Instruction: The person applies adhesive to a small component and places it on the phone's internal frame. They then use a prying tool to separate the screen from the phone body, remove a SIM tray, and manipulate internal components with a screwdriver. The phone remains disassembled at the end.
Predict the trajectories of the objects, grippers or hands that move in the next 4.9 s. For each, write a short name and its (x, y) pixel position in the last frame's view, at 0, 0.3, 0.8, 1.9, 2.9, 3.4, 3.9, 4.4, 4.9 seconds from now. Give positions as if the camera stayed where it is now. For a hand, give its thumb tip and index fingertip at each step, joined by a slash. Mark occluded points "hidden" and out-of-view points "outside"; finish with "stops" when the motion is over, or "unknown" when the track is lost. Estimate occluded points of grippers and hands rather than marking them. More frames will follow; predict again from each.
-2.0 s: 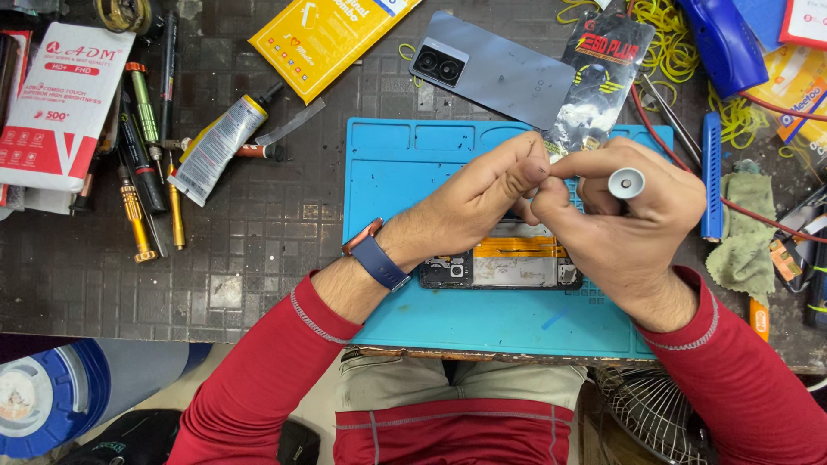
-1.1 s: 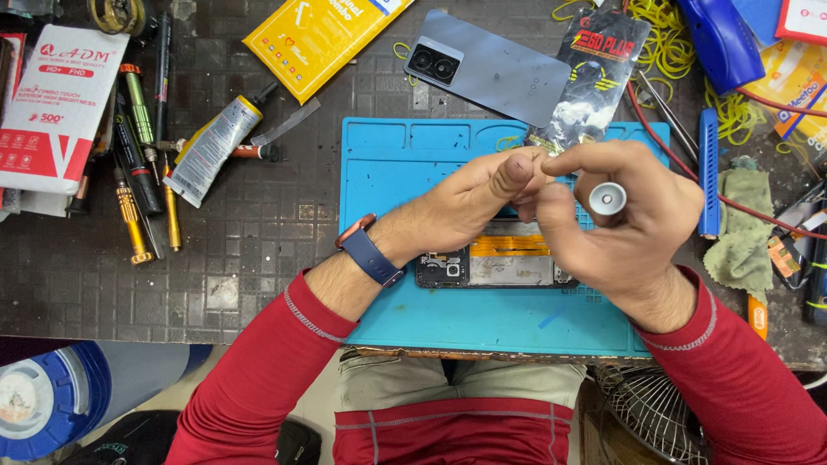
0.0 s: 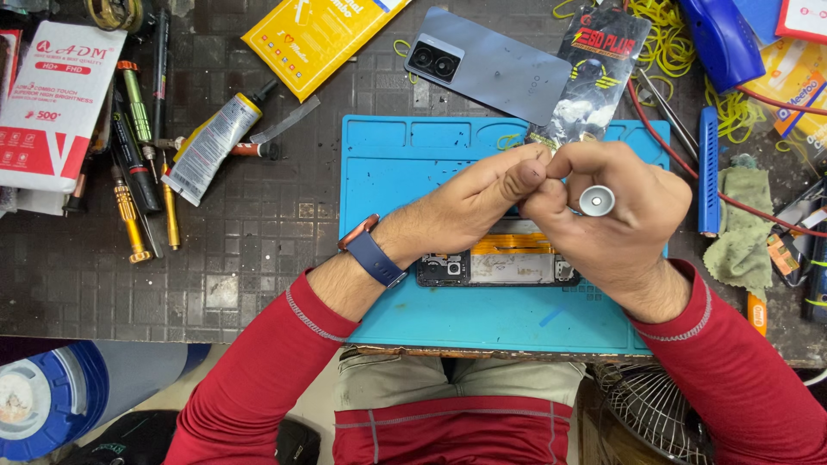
grey precision screwdriver: (592, 204) (589, 197) (682, 127) (596, 219) (665, 196) (663, 181) (659, 165) (635, 154) (612, 124)
left hand: (531, 167)/(540, 204) (531, 163)/(573, 188) (509, 171)/(521, 209) (531, 180)/(529, 200) (516, 139)/(532, 177) (499, 119)/(488, 167) (374, 87)/(406, 124) (307, 36)/(357, 68) (289, 17)/outside
right hand: (545, 168)/(566, 171) (551, 162)/(570, 165) (670, 138)/(649, 154) (539, 181)/(569, 176) (628, 173)/(625, 199) (626, 154)/(615, 182) (620, 136)/(611, 169) (605, 126)/(603, 156) (569, 145)/(594, 147)

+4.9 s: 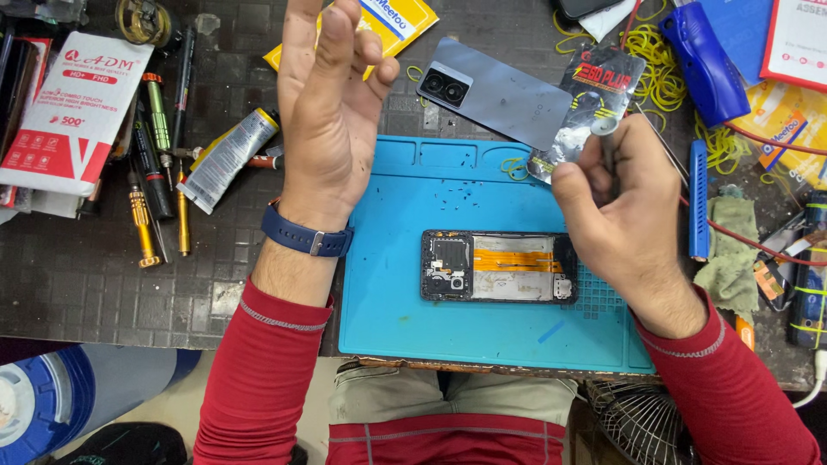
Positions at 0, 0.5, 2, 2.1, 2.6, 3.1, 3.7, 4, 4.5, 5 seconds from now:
grey precision screwdriver: (609, 149) (551, 223) (484, 250) (473, 258) (420, 247) (437, 237) (438, 238) (442, 229) stops
left hand: (319, 40)/(339, 24) (283, 34)/(339, 24) (371, 46)/(384, 45) (375, 49)/(389, 45) (405, 70)/(413, 52) (411, 80)/(420, 62) stops
right hand: (568, 166)/(592, 169) (510, 213)/(520, 206) (460, 258)/(469, 239) (455, 267)/(451, 247) (424, 260)/(425, 219) (422, 255)/(447, 217) (429, 255)/(461, 220) (443, 250)/(469, 207) (438, 244)/(464, 203) (444, 242)/(466, 201)

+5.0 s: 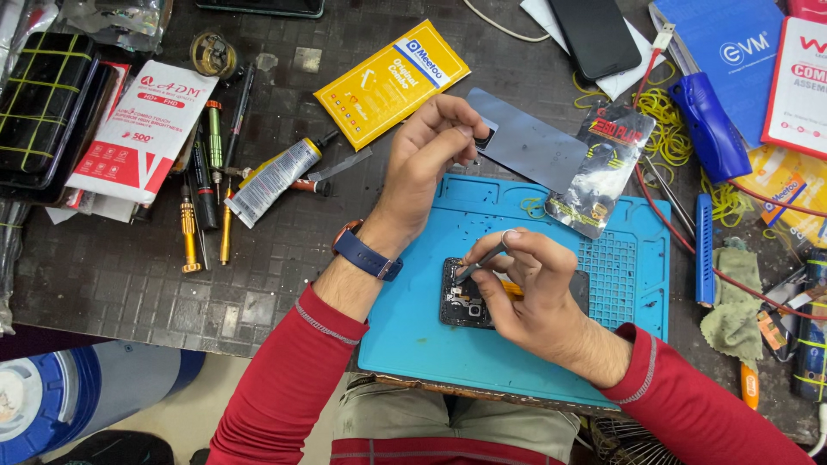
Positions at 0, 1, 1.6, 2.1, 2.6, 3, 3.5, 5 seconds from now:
grey precision screwdriver: (482, 261) (487, 267) (494, 270) (486, 270) (477, 272) (484, 267) (479, 273) (655, 159)
left hand: (466, 130)/(474, 119) (466, 135)/(473, 127) (470, 135)/(475, 129) (471, 134)/(479, 128) (474, 138)/(482, 132) (473, 138)/(480, 132) (474, 139)/(479, 132) (479, 143)/(483, 143)
right hand: (479, 275)/(510, 240) (464, 285)/(488, 256) (463, 286)/(496, 256) (466, 292)/(494, 263) (460, 290)/(486, 256) (472, 288)/(495, 253) (463, 290)/(490, 261) (626, 180)/(638, 166)

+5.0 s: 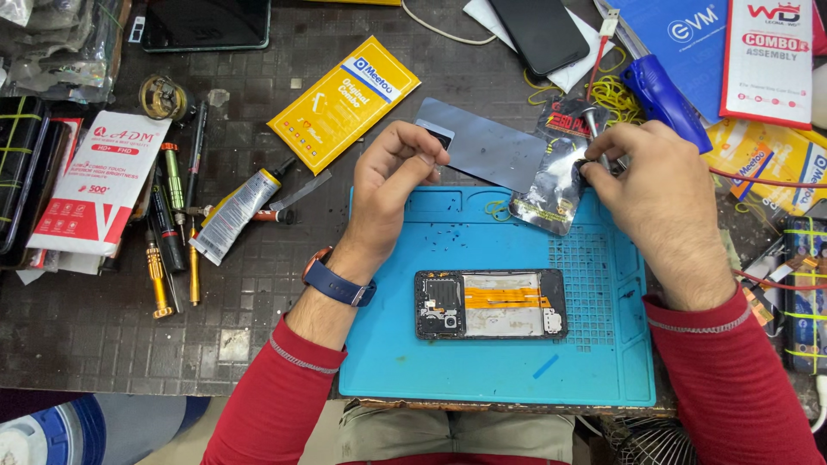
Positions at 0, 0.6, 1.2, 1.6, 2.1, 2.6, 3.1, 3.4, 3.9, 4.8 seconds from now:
grey precision screwdriver: (603, 149) (591, 167) stops
opened phone body with cracked screen: (491, 305) (491, 305) (486, 303) (531, 245) (534, 250) (526, 247) (548, 294) (525, 277) (467, 241) (486, 271)
left hand: (429, 153)/(434, 153) (421, 150)/(427, 147) (417, 149)/(422, 144) (418, 147)/(423, 140) (478, 209)/(491, 180) (469, 273)/(490, 157) (479, 324)/(529, 216) (495, 321)/(525, 211) (466, 338)/(494, 252) (450, 353)/(508, 273)
right hand: (585, 170)/(594, 155) (484, 301)/(491, 260) (480, 339)/(459, 255) (531, 214)/(483, 226) (543, 205)/(484, 229) (529, 295)/(518, 184) (503, 335)/(583, 220) (478, 325)/(565, 212) (717, 94)/(704, 115) (669, 237)/(698, 227)

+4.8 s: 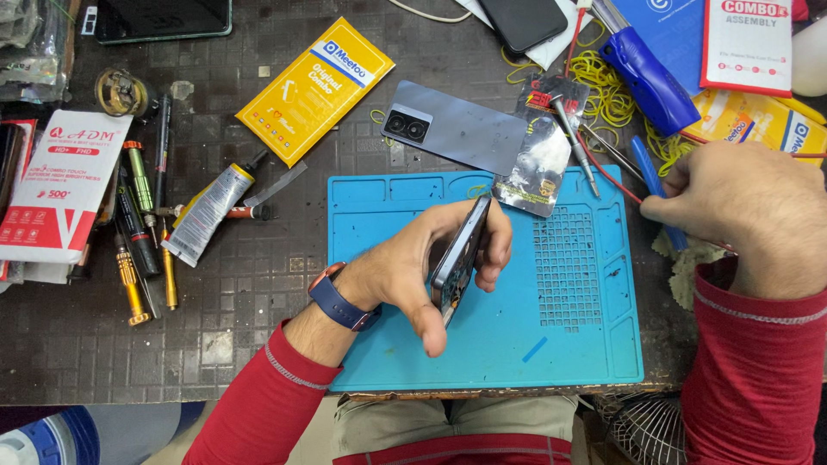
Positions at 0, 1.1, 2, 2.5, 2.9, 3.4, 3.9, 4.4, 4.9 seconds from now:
opened phone body with cracked screen: (460, 261) (466, 231) (450, 304) (457, 317) (481, 328) (486, 334) (483, 337) (470, 319) (484, 324)
blue utility knife: (658, 191) (767, 41) (630, 126) (620, 193) (657, 284) (662, 304) (670, 360) (598, 411) (665, 309)
left hand: (427, 348)/(487, 259) (348, 198)/(468, 163) (413, 378)/(526, 312) (408, 400)/(503, 331) (430, 424)/(522, 332) (436, 435)/(522, 341) (440, 440)/(523, 351) (438, 413)/(528, 297) (447, 428)/(526, 338)
right hand: (652, 211)/(682, 199) (757, 88)/(758, 48) (635, 138)/(651, 106) (566, 223)/(573, 191) (567, 305)/(608, 267) (570, 323)/(620, 282) (549, 346)/(596, 320) (538, 356)/(553, 346) (548, 318)/(572, 286)

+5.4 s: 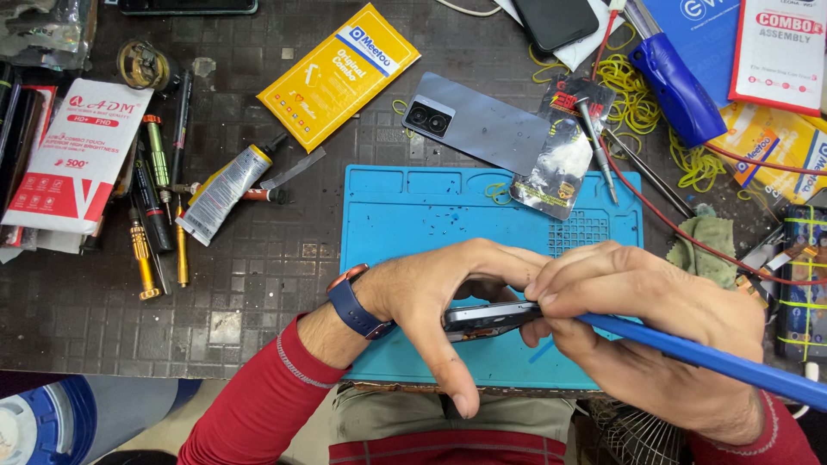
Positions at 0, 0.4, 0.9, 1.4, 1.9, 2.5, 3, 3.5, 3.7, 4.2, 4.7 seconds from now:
opened phone body with cracked screen: (492, 318) (487, 311) (491, 305) (488, 308) (481, 309) (450, 299) (421, 317) (412, 318) (414, 316) (407, 308) (415, 304)
blue utility knife: (704, 358) (633, 411) (603, 420) (792, 88) (823, 67) (716, 86) stops
left hand: (465, 414)/(536, 337) (466, 404)/(536, 306) (474, 400)/(543, 301) (497, 364)/(537, 325) (502, 373)/(540, 330) (499, 338)/(501, 318) (497, 331)/(480, 325) (491, 330)/(457, 335) (495, 335)/(456, 331) (489, 333)/(470, 317) (488, 335)/(463, 320)
right hand: (543, 319)/(560, 295) (549, 345)/(542, 312) (548, 315)/(537, 305) (746, 104)/(739, 113) (815, 90)/(794, 102) (609, 230)/(602, 207) (522, 284)/(519, 267) (513, 294)/(504, 279) (514, 288)/(504, 272) (509, 275)/(511, 261) (516, 269)/(519, 260)

